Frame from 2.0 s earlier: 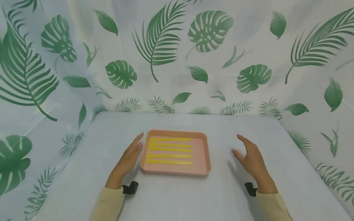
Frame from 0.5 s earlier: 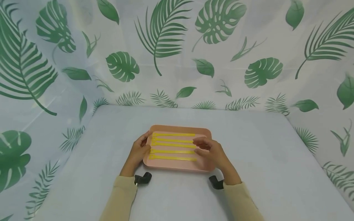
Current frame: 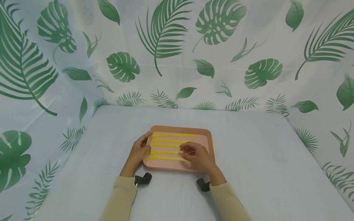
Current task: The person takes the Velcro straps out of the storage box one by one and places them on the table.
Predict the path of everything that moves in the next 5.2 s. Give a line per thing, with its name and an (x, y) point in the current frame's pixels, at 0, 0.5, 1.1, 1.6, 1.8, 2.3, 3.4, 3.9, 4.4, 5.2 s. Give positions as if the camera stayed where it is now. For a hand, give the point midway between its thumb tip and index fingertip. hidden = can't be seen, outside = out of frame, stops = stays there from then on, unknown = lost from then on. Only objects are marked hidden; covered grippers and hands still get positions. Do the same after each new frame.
yellow Velcro strap: (173, 158) (173, 158) (173, 162) (178, 156) (183, 153) hidden (220, 144) (222, 145) stops
right hand: (187, 151) (185, 159) (186, 162) (192, 156) (193, 153) (202, 144) (224, 140) (227, 138) (226, 143) (228, 141)

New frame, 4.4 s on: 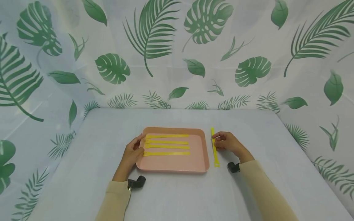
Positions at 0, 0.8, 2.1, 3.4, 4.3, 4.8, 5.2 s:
yellow Velcro strap: (166, 153) (166, 153) (166, 153) (166, 153) (166, 154) (172, 149) (174, 143)
right hand: (219, 141) (221, 140) (200, 129) (176, 147) (178, 152) (180, 148) (182, 141)

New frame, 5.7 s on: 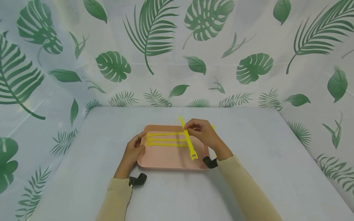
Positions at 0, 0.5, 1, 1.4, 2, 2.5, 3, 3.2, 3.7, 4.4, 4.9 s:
yellow Velcro strap: (188, 138) (195, 130) (207, 129) (217, 132) (226, 137) (229, 141) (231, 144) (231, 144) (224, 145) stops
right hand: (192, 130) (202, 126) (213, 127) (222, 128) (229, 133) (231, 137) (232, 141) (231, 142) (231, 136) (219, 127) (206, 124)

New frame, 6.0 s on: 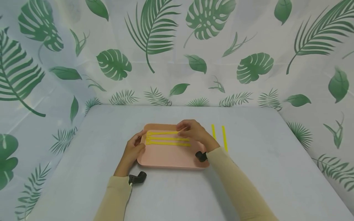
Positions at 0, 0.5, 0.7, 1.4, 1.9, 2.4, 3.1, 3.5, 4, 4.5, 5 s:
yellow Velcro strap: (168, 144) (168, 144) (168, 144) (168, 143) (172, 143) (175, 135) (183, 129) (191, 129) (202, 130) (215, 131) (225, 133)
right hand: (183, 131) (178, 137) (177, 139) (177, 143) (182, 142) (182, 134) (189, 125) (197, 127) (208, 127) (221, 127) (230, 128)

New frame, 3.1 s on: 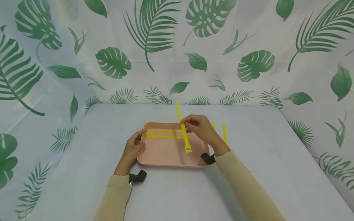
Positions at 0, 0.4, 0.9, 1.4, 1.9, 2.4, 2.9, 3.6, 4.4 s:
yellow Velcro strap: (183, 128) (191, 128) (203, 129) (217, 130) (228, 132) (235, 135) (239, 141) (240, 144) (234, 143)
right hand: (189, 124) (197, 126) (208, 125) (221, 126) (230, 127) (238, 130) (240, 136) (242, 141) (239, 133)

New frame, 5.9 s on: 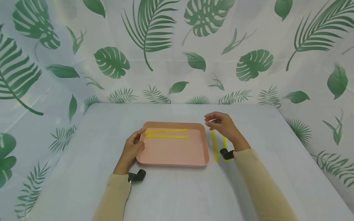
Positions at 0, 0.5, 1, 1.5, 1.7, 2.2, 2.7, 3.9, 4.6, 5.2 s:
yellow Velcro strap: (167, 137) (167, 137) (167, 137) (167, 137) (167, 137) (167, 137) (167, 138) (181, 132) (189, 126) (198, 127)
right hand: (211, 121) (201, 121) (190, 124) (181, 129) (179, 130) (177, 134) (177, 136) (184, 124) (194, 123) (203, 122)

